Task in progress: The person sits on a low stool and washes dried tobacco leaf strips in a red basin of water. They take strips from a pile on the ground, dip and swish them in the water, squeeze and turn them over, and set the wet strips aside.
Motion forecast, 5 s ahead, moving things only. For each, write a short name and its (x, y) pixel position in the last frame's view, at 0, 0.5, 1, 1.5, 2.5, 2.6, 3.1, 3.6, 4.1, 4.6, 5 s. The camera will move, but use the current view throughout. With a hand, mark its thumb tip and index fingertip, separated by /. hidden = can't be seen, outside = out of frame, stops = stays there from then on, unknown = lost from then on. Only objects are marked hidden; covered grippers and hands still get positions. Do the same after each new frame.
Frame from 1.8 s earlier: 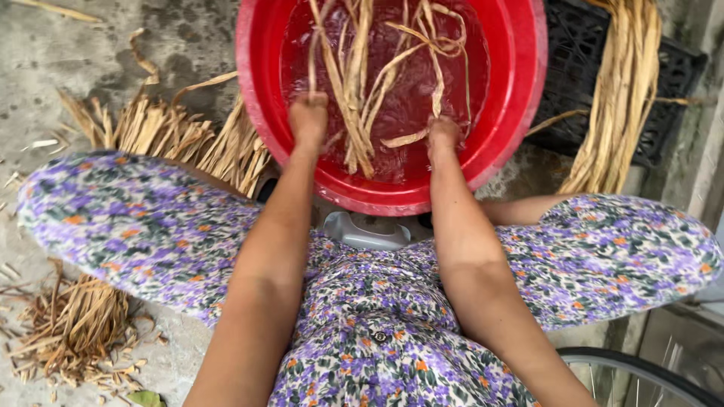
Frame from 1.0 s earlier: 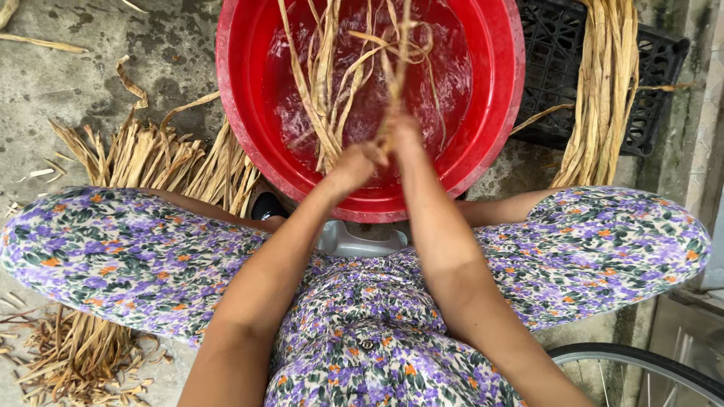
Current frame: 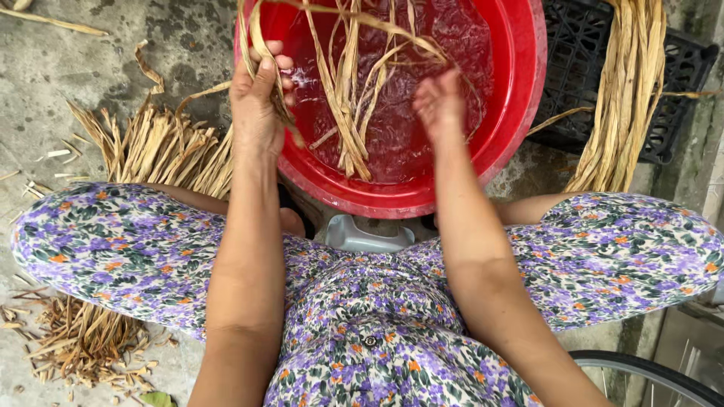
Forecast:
bunch of wet tan tobacco leaf strips: (262, 34) (315, 68) (385, 88) (342, 79) (349, 74) (355, 82) (384, 89) (382, 94) (271, 23) (308, 63) (368, 67)
left hand: (268, 55)/(279, 44) (338, 96)/(347, 97) (368, 137)/(365, 147) (347, 111)/(356, 113) (355, 111)/(362, 106) (358, 117)/(361, 115) (379, 128)/(382, 123) (375, 134)/(381, 141) (301, 61)/(306, 50) (335, 97)/(347, 93) (374, 120)/(378, 123)
right hand: (452, 71)/(432, 80) (418, 114)/(414, 114) (377, 110)/(366, 118) (468, 66)/(441, 68) (404, 112)/(394, 114) (393, 97)/(381, 98) (390, 93)/(381, 92) (379, 89)/(367, 89) (433, 100)/(431, 103) (430, 105)/(425, 105) (400, 73)/(388, 66)

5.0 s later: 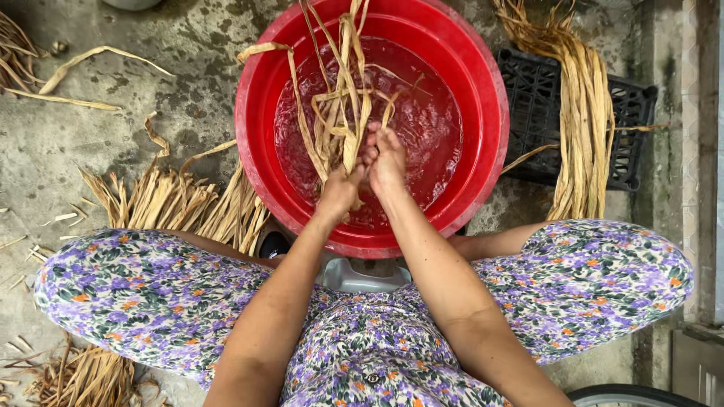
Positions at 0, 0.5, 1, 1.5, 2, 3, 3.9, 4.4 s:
bunch of wet tan tobacco leaf strips: (353, 124) (373, 169) (246, 101) (240, 116) (259, 127) (285, 133) (357, 154) (348, 163)
left hand: (362, 170)/(366, 172) (359, 192)/(366, 193) (261, 122)/(268, 109) (263, 119)/(272, 113) (282, 135)/(289, 131) (307, 150)/(314, 148) (348, 197)/(356, 201) (344, 199)/(354, 200)
right hand: (382, 128)/(371, 123) (446, 124)/(433, 118) (464, 126)/(457, 124) (368, 168)/(363, 169) (352, 165)/(347, 162) (400, 145)/(399, 143) (354, 160)/(346, 159) (359, 128)/(349, 130)

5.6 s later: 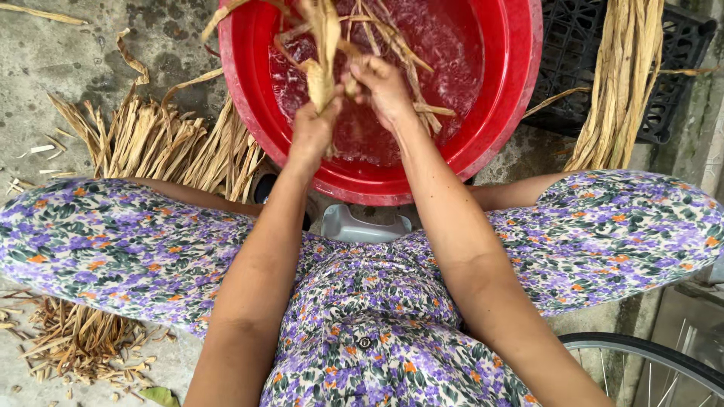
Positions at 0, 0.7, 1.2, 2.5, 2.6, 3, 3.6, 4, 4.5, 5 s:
bunch of wet tan tobacco leaf strips: (322, 62) (369, 93) (221, 38) (348, 67) (353, 62) (321, 52) (218, 31) (315, 61) (352, 79) (131, 30)
left hand: (336, 98)/(346, 96) (366, 138)/(369, 153) (258, 52)/(264, 54) (341, 112)/(345, 110) (350, 121)/(354, 117) (316, 117)/(325, 121) (263, 51)/(271, 57) (341, 109)/(344, 109) (366, 134)/(367, 138) (180, 30)/(186, 18)
right hand: (356, 68)/(350, 73) (470, 51)/(461, 46) (395, 98)/(390, 104) (359, 88)/(347, 91) (362, 91)/(352, 90) (471, 47)/(454, 47) (374, 131)/(371, 120) (364, 72)/(349, 83) (396, 77)/(379, 83) (458, 48)/(447, 52)

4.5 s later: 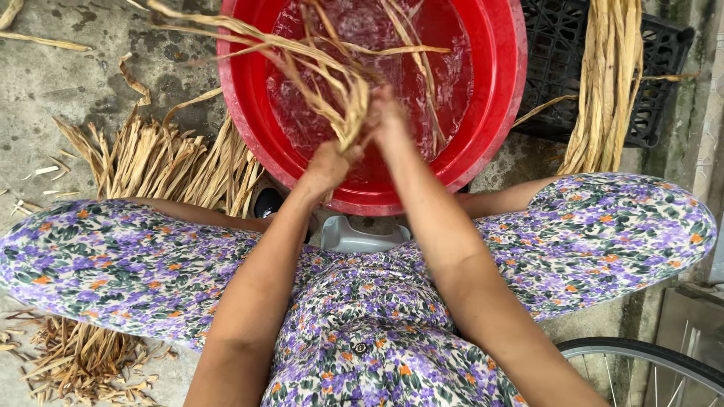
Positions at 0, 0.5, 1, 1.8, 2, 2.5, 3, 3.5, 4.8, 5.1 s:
bunch of wet tan tobacco leaf strips: (345, 93) (130, 55) (286, 71) (315, 73) (348, 86) (199, 61) (256, 58) (340, 83) (317, 42) (294, 23)
left hand: (361, 145)/(361, 150) (176, 53)/(183, 42) (323, 101)/(319, 109) (334, 126)/(335, 122) (353, 146)/(351, 135) (238, 65)/(244, 61) (283, 78)/(294, 85) (355, 136)/(337, 117) (312, 65)/(324, 89) outside
right hand: (389, 89)/(372, 96) (447, 60)/(438, 64) (376, 116)/(384, 122) (343, 108)/(335, 109) (363, 114)/(354, 109) (468, 60)/(442, 71) (417, 107)/(410, 111) (367, 93)/(350, 97) (455, 26)/(431, 33) (414, 70)/(410, 67)

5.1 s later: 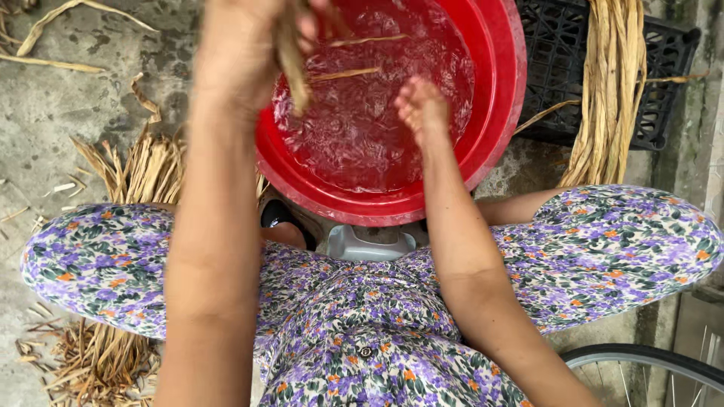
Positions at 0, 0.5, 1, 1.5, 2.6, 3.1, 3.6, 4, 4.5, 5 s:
bunch of wet tan tobacco leaf strips: (290, 45) (334, 87) (362, 109) (338, 66) (334, 70) (408, 124) (319, 79) (404, 126) (346, 52) (343, 43)
left hand: outside (329, 150)/(323, 155) (386, 187)/(378, 189) (322, 128)/(327, 128) (321, 137)/(322, 150) (379, 206)/(372, 217) (336, 155)/(339, 167) (397, 219)/(393, 223) (355, 116)/(359, 122) (319, 131)/(304, 130)
right hand: (415, 79)/(411, 77) (426, 117)/(425, 118) (374, 131)/(372, 125) (434, 36)/(421, 41) (417, 60)/(410, 72) (416, 86)/(412, 87) (334, 97)/(338, 93) (403, 89)/(400, 93) (408, 107)/(432, 97) (423, 119)/(432, 117)

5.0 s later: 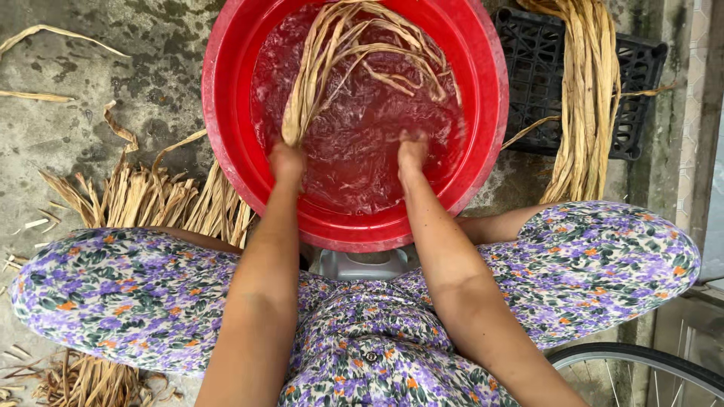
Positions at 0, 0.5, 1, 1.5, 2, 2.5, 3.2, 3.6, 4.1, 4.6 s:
bunch of wet tan tobacco leaf strips: (319, 57) (331, 102) (365, 108) (361, 98) (337, 76) (388, 139) (327, 79) (331, 68) (385, 107) (333, 78)
left hand: (299, 145)/(284, 144) (375, 185)/(365, 187) (340, 178)/(344, 178) (367, 188)/(366, 192) (323, 149)/(331, 154) (362, 209)/(366, 201) (331, 181)/(326, 170) (334, 149)/(329, 148) (394, 214)/(384, 215) (311, 149)/(314, 151)
right hand: (402, 129)/(412, 126) (348, 141)/(345, 143) (440, 24)/(416, 30) (354, 112)/(356, 107) (366, 73)/(348, 84) (430, 63)/(418, 66) (333, 152)/(348, 130) (378, 123)/(382, 125) (389, 102)/(382, 100) (420, 49)/(399, 63)

